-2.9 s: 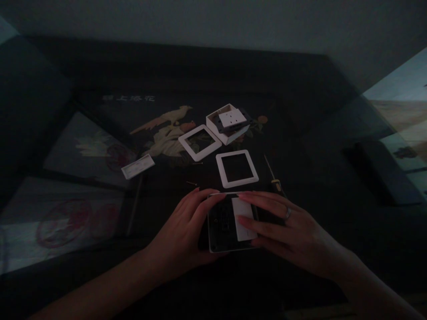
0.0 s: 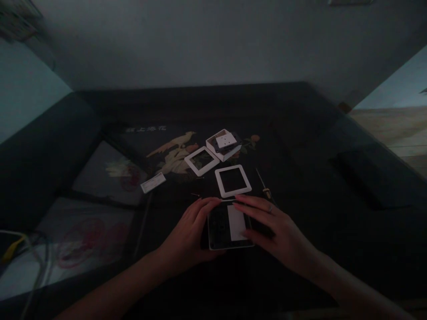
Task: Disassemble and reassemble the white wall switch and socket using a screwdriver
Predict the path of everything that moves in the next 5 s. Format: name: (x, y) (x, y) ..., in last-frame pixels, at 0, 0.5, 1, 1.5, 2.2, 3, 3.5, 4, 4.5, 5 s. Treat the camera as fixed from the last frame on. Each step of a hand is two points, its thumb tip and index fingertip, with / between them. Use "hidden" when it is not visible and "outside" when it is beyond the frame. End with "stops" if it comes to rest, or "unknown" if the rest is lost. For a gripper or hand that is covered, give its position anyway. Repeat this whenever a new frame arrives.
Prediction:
white rectangular switch rocker cover: (153, 183) (153, 183) (153, 183) (153, 182) (160, 177) (196, 199) (212, 212) (206, 208) (222, 223) (221, 224)
left hand: (218, 248)/(221, 203) (219, 249)/(221, 201) (221, 255)/(221, 201) (155, 182)/(153, 173) (159, 170)/(160, 174) (197, 204)/(197, 183) (210, 230)/(212, 198) (211, 228)/(208, 195) (221, 246)/(222, 205) (221, 249)/(225, 199)

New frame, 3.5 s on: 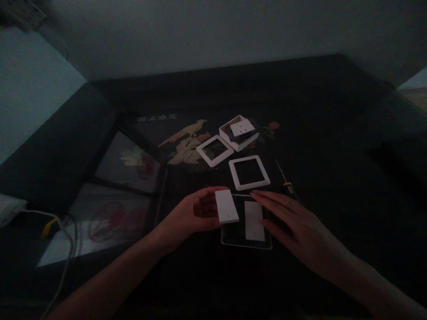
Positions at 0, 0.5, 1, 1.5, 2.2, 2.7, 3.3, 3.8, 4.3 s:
white rectangular switch rocker cover: (227, 206) (221, 201) (238, 218) stops
left hand: (225, 225)/(227, 191) (227, 223)/(222, 187) (237, 242)/(238, 198) (236, 245)/(242, 192) (239, 237)/(241, 205) (235, 232)/(242, 204) (234, 232)/(243, 203) (234, 231)/(243, 201) (231, 233)/(244, 222)

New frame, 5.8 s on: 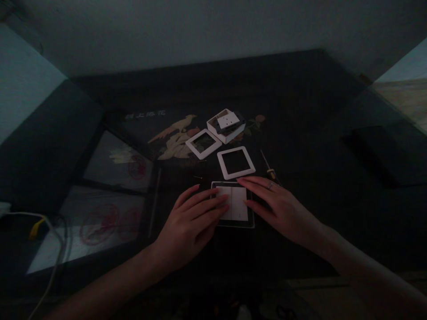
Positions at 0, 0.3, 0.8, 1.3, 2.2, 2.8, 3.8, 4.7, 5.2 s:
left hand: (214, 215)/(230, 206) (217, 202)/(223, 179) (225, 192)/(228, 184) (224, 203)/(229, 186) (221, 214)/(230, 189) (221, 217)/(228, 196) (223, 231)/(231, 206) (221, 218)/(221, 186) (223, 218)/(226, 190)
right hand: (246, 199)/(237, 181) (244, 213)/(237, 182) (242, 219)/(234, 182) stops

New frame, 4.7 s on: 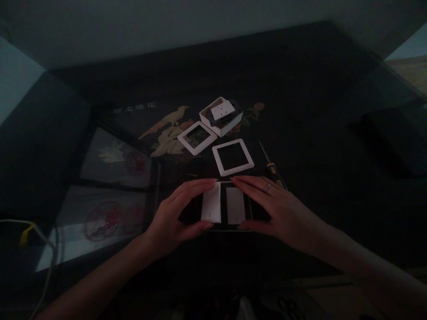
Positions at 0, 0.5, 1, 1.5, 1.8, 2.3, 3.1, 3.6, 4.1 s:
white rectangular switch rocker cover: (211, 204) (217, 204) stops
left hand: (215, 223)/(215, 186) (219, 220)/(221, 190) (217, 220)/(224, 191) (213, 218)/(224, 194) (225, 234)/(228, 199) (226, 232)/(226, 197) (217, 205)/(223, 187) (218, 207)/(223, 188) (219, 231)/(215, 179)
right hand: (237, 220)/(231, 182) (238, 220)/(232, 182) (238, 220)/(230, 182) (238, 220)/(230, 183) (237, 220)/(228, 183) (237, 220)/(230, 183) (236, 221)/(232, 180) (237, 222)/(231, 181) (221, 225)/(213, 185)

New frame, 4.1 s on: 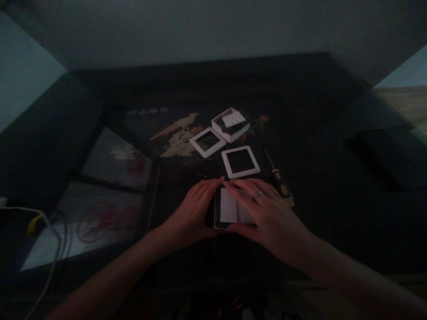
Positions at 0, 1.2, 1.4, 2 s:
white wall switch box with dark inner plate: (237, 206) (232, 208) (231, 210) (245, 237)
white rectangular switch rocker cover: (228, 205) (223, 206) (222, 208) (251, 248)
left hand: (227, 230)/(227, 179) (227, 242)/(231, 179) (218, 231)/(233, 184) (200, 224)/(256, 190)
right hand: (230, 223)/(224, 185) (240, 228)/(239, 187) (238, 237)/(241, 184) (254, 200)/(216, 219)

